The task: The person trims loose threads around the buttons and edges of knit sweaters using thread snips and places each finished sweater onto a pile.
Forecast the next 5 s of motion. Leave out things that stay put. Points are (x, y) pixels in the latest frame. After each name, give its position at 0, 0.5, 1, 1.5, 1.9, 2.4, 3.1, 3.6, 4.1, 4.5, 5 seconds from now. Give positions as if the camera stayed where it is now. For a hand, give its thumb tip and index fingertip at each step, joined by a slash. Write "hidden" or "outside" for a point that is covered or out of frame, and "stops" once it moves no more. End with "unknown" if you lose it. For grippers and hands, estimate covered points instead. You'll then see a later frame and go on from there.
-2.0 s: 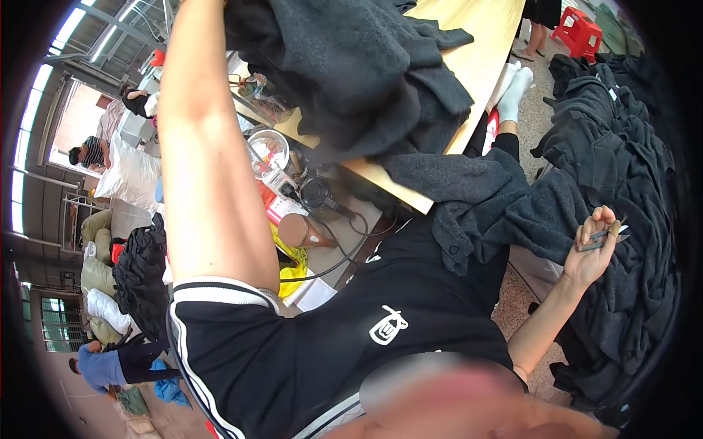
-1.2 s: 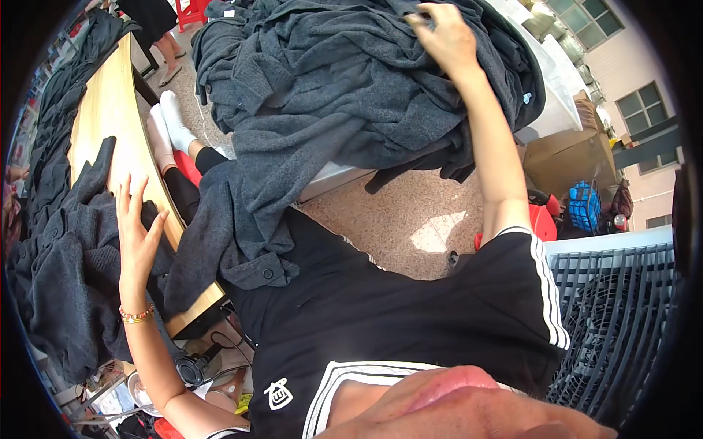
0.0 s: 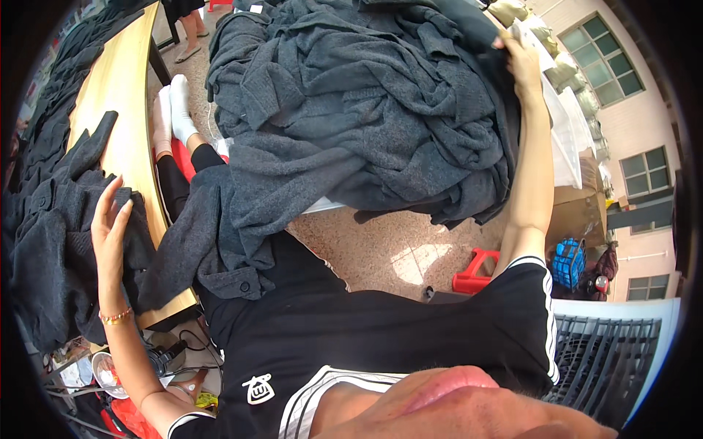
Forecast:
small metal thread snips: hidden hidden hidden hidden (313, 99) hidden hidden (331, 157) (349, 145) (368, 131) (387, 117)
dark gray knit sweater: (467, 38) (418, 127) (300, 193) (225, 222) (206, 252) (219, 251) (243, 253) (236, 269) (243, 266) (256, 251) (238, 261)
left hand: (128, 203)/(121, 178) (339, 173)/(348, 143) (127, 107)/(143, 93) unknown
right hand: (504, 40)/(495, 45) (200, 94)/(192, 122) outside/(240, 14) (312, 110)/(315, 96) (291, 105)/(290, 88) (293, 138)/(290, 124) (271, 124)/(276, 118) (305, 182)/(319, 174) (333, 164)/(325, 160) (402, 125)/(368, 120) (391, 127)/(366, 124)

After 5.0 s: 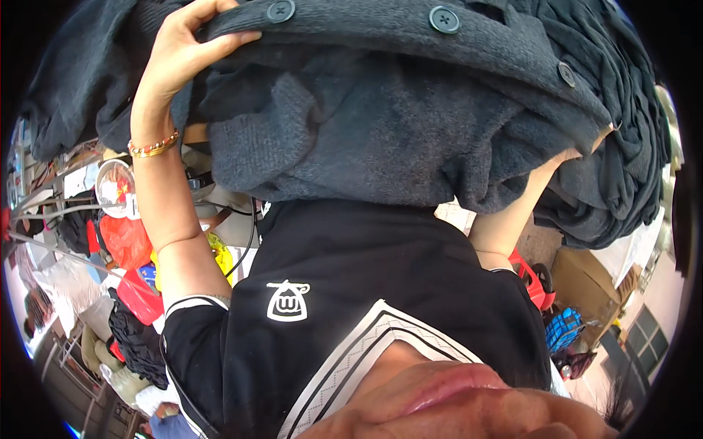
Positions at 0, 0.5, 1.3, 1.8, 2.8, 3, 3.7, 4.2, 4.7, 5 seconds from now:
small metal thread snips: (599, 110) (603, 110) (602, 146) (570, 116) (534, 101) (533, 102) (474, 108) (449, 101) (446, 97) (443, 92)
dark gray knit sweater: (379, 115) (386, 128) (406, 140) (424, 144) (428, 145) (426, 144) (377, 140) (371, 140) stops
left hand: (238, 39)/(234, 30) (287, 147)/(295, 116) (421, 67)/(426, 70) (505, 76)/(512, 85) (507, 72)/(515, 77) (503, 72)/(511, 78) (411, 71)/(419, 73) (416, 64)/(427, 72) (417, 64)/(430, 71) unknown
right hand: (589, 116)/(572, 92) (586, 101)/(581, 87) (594, 140)/(606, 112) (554, 117)/(565, 87) (519, 107)/(539, 82) (518, 104)/(534, 82) (463, 115)/(470, 77) (438, 108)/(439, 72) (436, 107)/(438, 72) (440, 102)/(441, 72)

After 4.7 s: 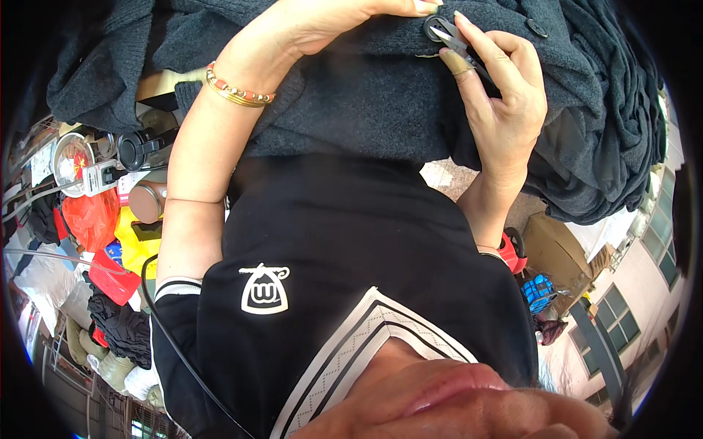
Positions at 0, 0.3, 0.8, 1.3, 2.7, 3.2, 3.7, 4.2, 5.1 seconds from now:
small metal thread snips: (459, 46) (457, 40) (512, 48) (511, 48) outside outside (494, 14) (540, 74) hidden
dark gray knit sweater: (368, 82) (366, 79) (362, 75) (349, 71) (347, 74) (336, 74) (317, 50) (333, 60) (384, 50)
right hand: (444, 55)/(455, 17) (450, 51)/(458, 18) (474, 41)/(500, 15) (483, 36)/(502, 15) (357, 18)/outside (364, 16)/outside (490, 26)/outside (522, 67)/(543, 46) unknown

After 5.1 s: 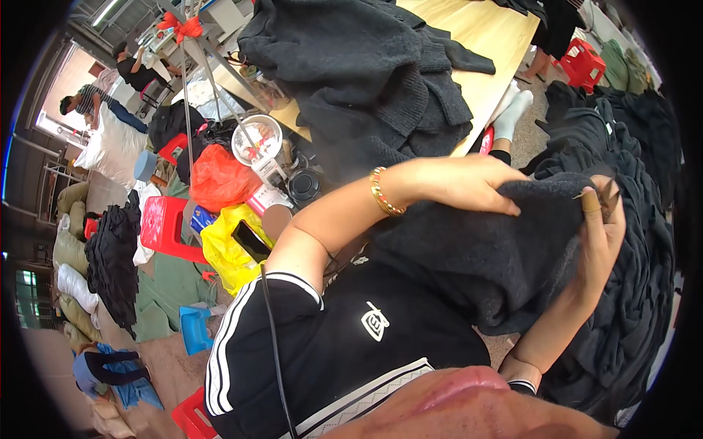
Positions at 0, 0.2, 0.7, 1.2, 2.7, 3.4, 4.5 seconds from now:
dark gray knit sweater: (489, 247) (487, 249) (462, 136) (381, 154) stops
dark gray knit sweater: hidden hidden hidden hidden (625, 321) (584, 295) (509, 246)
left hand: (516, 217)/(523, 196) (493, 233)/(512, 207) outside (379, 7)/outside (517, 179)/(529, 152) (531, 229)/(539, 230) (438, 99)/(451, 88)
right hand: (587, 188)/(585, 188) (563, 179)/(570, 174) (645, 174)/(642, 152) (608, 209)/(598, 197) (639, 290)/(638, 298) (477, 277)/(472, 265) (593, 288)/(600, 280)

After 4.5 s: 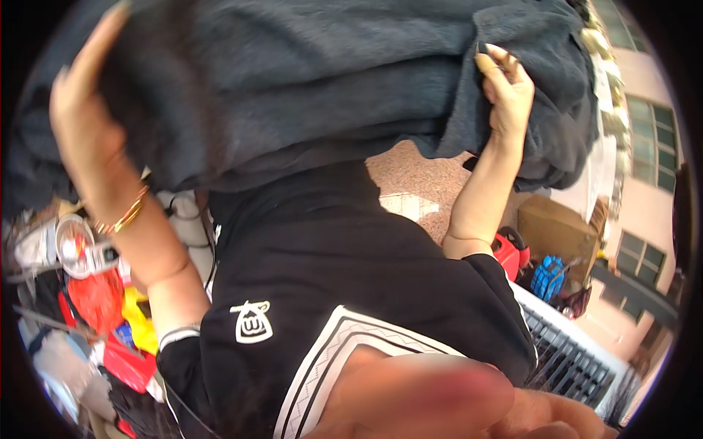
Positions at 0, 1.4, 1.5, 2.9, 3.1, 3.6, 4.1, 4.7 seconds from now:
small metal thread snips: hidden hidden hidden (523, 38) (522, 39) (509, 37) (483, 31) (504, 64)
dark gray knit sweater: (319, 88) (338, 107) (338, 107) (356, 81) (359, 81) (356, 82) (375, 76) (387, 60)
left hand: (100, 54)/(113, 23) (247, 144)/(253, 109) (243, 145)/(248, 111) (199, 120)/(189, 95) (201, 118)/(192, 92) (196, 127)/(192, 86) (338, 170)/(350, 159) (323, 127)/(331, 113)
right hand: (478, 57)/(481, 44) (467, 24)/(456, 20) (493, 19)/(482, 18) (543, 17)/(541, 20) (541, 16)/(540, 20) (524, 16)/(523, 12) (505, 4)/(500, 21) (493, 55)/(473, 40)

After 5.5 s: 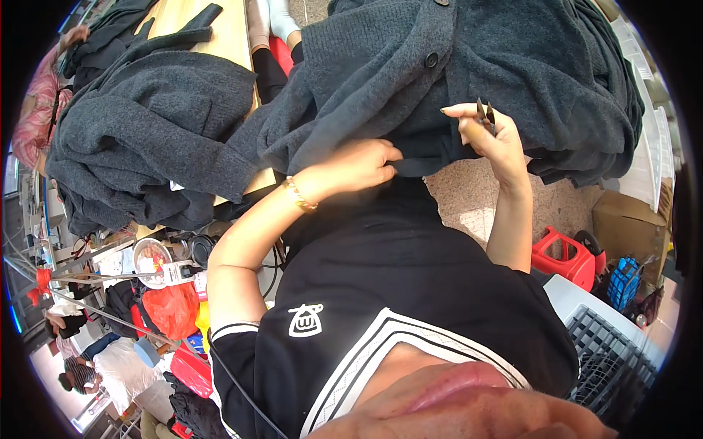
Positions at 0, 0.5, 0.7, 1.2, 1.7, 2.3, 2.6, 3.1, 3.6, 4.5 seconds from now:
small metal thread snips: (485, 119) (485, 32) (476, 19) (467, 25) (459, 21) (491, 27) (484, 48) (483, 58) (480, 69) (119, 183)
dark gray knit sweater: (417, 88) (436, 95) (440, 89) (444, 89) (443, 91) (420, 81) (419, 117) (426, 97) (431, 86) (309, 59)
left hand: (389, 171)/(395, 161) (420, 68)/(423, 48) (434, 50)/(438, 24) (437, 68)/(441, 41) (437, 67)/(443, 41) (422, 204)/(430, 189) (369, 177)/(376, 169) (369, 194)/(370, 190) (388, 180)/(402, 175) (300, 101)/(270, 59)
right hand: (460, 125)/(448, 109) (483, 34)/(477, 18) (476, 23)/(471, 11) (460, 30)/(457, 10) (459, 27)/(455, 9) (486, 34)/(489, 16) (483, 51)/(481, 32) (456, 27)/(452, 9) (458, 86)/(456, 81) (122, 201)/(112, 186)

